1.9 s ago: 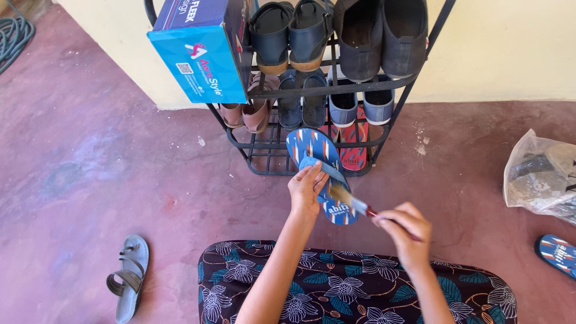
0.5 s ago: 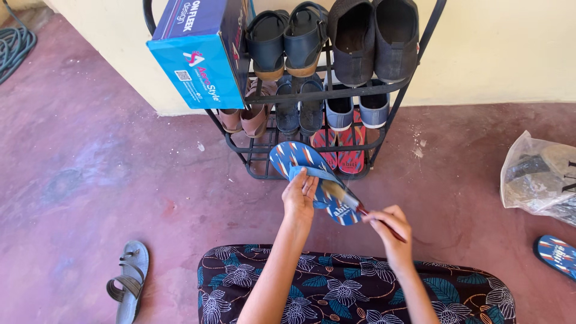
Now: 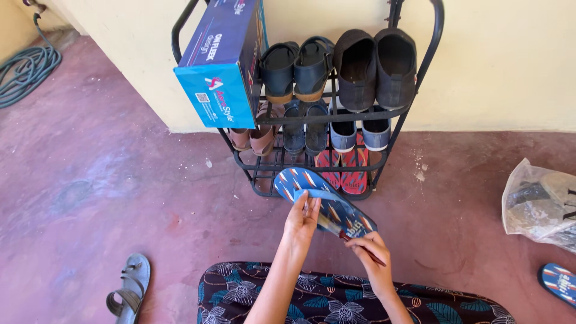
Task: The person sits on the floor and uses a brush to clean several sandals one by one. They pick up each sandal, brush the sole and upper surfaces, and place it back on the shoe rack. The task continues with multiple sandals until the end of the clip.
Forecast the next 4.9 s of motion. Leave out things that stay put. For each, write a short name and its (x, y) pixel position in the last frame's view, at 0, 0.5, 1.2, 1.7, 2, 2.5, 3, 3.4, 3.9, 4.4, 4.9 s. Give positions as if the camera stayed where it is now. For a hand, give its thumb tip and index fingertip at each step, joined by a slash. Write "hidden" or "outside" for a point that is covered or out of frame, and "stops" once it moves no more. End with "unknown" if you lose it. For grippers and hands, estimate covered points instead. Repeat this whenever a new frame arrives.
blue patterned flip-flop: (324, 202) (334, 207) (276, 225) (273, 226) (273, 226) (267, 218) (267, 217) (319, 193) (340, 192) (359, 193) (361, 212)
paintbrush with red handle: (347, 238) (354, 225) (383, 225) (401, 233) (377, 225) (326, 223) (352, 232) (409, 231) (429, 235) (428, 238) (407, 246)
left hand: (305, 194)/(307, 194) (328, 209)/(331, 204) (293, 221)/(285, 218) (282, 245)/(278, 243) (283, 238)/(282, 236) (274, 230)/(277, 226) (260, 213)/(262, 211) (334, 215)/(332, 213) (344, 218)/(344, 213) (350, 218)/(347, 218) (355, 236)/(349, 237)
right hand: (355, 248)/(350, 245) (359, 236)/(356, 234) (395, 240)/(390, 240) (413, 247)/(410, 248) (391, 238)/(386, 238) (334, 229)/(331, 229) (364, 240)/(359, 239) (420, 242)/(416, 239) (443, 248)/(438, 246) (441, 251)/(441, 245) (420, 250)/(415, 247)

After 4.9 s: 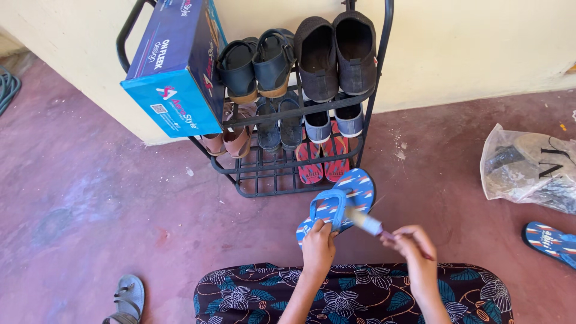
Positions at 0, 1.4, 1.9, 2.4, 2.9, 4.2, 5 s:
blue patterned flip-flop: (337, 207) (329, 214) (336, 220) (338, 202) (336, 199) (315, 201) (318, 203)
paintbrush with red handle: (385, 234) (366, 234) (404, 202) (425, 208) (400, 213) (405, 206) (346, 197)
left hand: (335, 231)/(329, 233) (327, 234)/(326, 234) (329, 215)/(336, 217) (327, 202)/(333, 196) (332, 203)/(333, 203) (329, 224)/(328, 221) (332, 233)/(339, 227)
right hand: (398, 236)/(393, 234) (381, 230)/(376, 227) (420, 209)/(415, 207) (444, 217)/(439, 215) (408, 231)/(412, 228) (411, 215)/(414, 216) (356, 205)/(364, 205)

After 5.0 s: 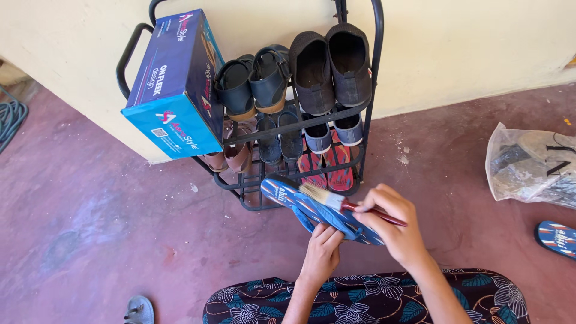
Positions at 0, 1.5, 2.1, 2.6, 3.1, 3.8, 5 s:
blue patterned flip-flop: (322, 212) (312, 212) (304, 212) (298, 215) (295, 213) (286, 211) (293, 210)
paintbrush with red handle: (350, 206) (384, 199) (348, 208) (344, 213) (389, 216) (393, 207) (341, 221)
left hand: (338, 242)/(345, 235) (329, 242)/(337, 232) (325, 241)/(333, 230) (317, 244)/(324, 231) (312, 238)/(318, 227) (307, 226)/(307, 225) (283, 214)/(282, 213)
right hand: (361, 214)/(369, 213) (393, 209)/(398, 211) (361, 222)/(366, 220) (349, 217)/(359, 216) (397, 221)/(404, 223) (403, 223)/(405, 223) (362, 239)/(357, 235)

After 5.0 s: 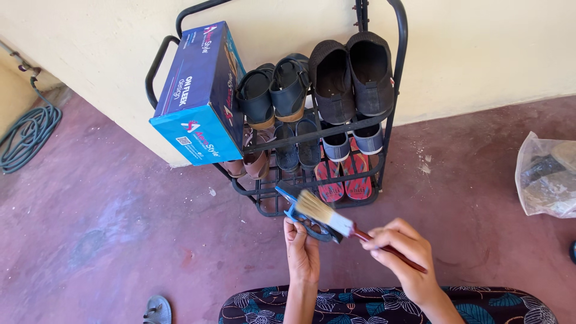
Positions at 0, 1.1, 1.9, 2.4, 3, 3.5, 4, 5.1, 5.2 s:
blue patterned flip-flop: (309, 219) (308, 218) (303, 218) (298, 220) (281, 226) (290, 215) (297, 219) (308, 217) (311, 218)
paintbrush with red handle: (357, 233) (406, 251) (389, 246) (411, 245) (382, 241) (400, 231) (407, 232) (423, 238) (414, 238)
left hand: (298, 222)/(297, 221) (282, 224)/(283, 222) (274, 227)/(275, 226) (268, 230)/(269, 229) (259, 241)/(262, 241) (255, 233)/(267, 240) (261, 237)/(274, 246) (270, 233)/(283, 241) (272, 235)/(286, 243)
right hand: (379, 252)/(374, 248) (418, 254)/(411, 253) (407, 250)/(399, 252) (420, 246)/(410, 246) (398, 250)/(393, 251) (405, 243)/(406, 238) (401, 238)/(407, 237) (432, 246)/(438, 248) (423, 245)/(428, 248)

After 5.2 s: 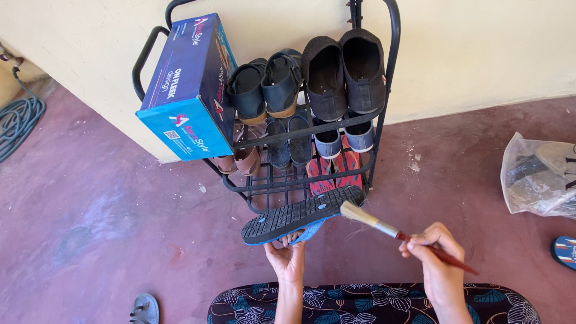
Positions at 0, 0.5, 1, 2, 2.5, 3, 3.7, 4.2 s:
blue patterned flip-flop: (302, 216) (304, 219) (301, 219) (301, 224) (305, 225) (301, 224) (273, 231) (277, 233)
paintbrush with red handle: (404, 237) (429, 232) (418, 218) (369, 277) (373, 270) (366, 268) (378, 268) (390, 259)
left hand: (263, 233)/(277, 241) (268, 233)/(278, 241) (265, 233)/(275, 244) (309, 231)/(305, 224) (312, 228)/(307, 223) (306, 223)/(303, 224) (318, 238)/(304, 248) (316, 243)/(312, 248)
right hand: (413, 243)/(418, 247) (441, 235)/(445, 239) (430, 222)/(435, 224) (380, 292)/(383, 298) (381, 290)/(386, 292) (372, 284)/(377, 290) (390, 283)/(387, 281) (403, 277)/(398, 275)

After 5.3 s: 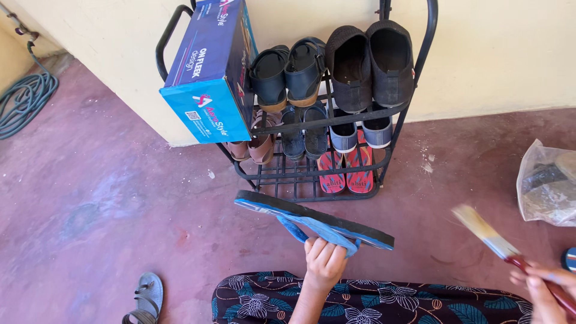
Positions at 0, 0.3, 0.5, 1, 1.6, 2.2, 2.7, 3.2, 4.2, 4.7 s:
blue patterned flip-flop: (313, 222) (321, 219) (332, 224) (333, 222) (327, 216) (341, 216) (341, 216) (352, 215) (361, 225) (362, 226)
paintbrush with red handle: (517, 261) (365, 226) (405, 224) (422, 209) (432, 217) (376, 196) (351, 182) (365, 185) (359, 189) (386, 185)
left hand: (345, 246)/(346, 245) (363, 249)/(361, 250) (359, 249)/(358, 252) (358, 248)/(356, 250) (359, 241)/(354, 240) (366, 253)/(365, 252) (371, 255)/(369, 255) (367, 250)/(366, 246) (369, 262)/(367, 262) (368, 261)/(367, 260)
right hand: (517, 271)/(516, 263) (389, 245)/(385, 235) (427, 224)/(418, 220) (429, 214)/(425, 210) (447, 234)/(443, 226) (392, 213)/(397, 202) (373, 200)/(368, 190) (387, 194)/(385, 185) (372, 189)/(370, 188) (406, 184)/(401, 180)

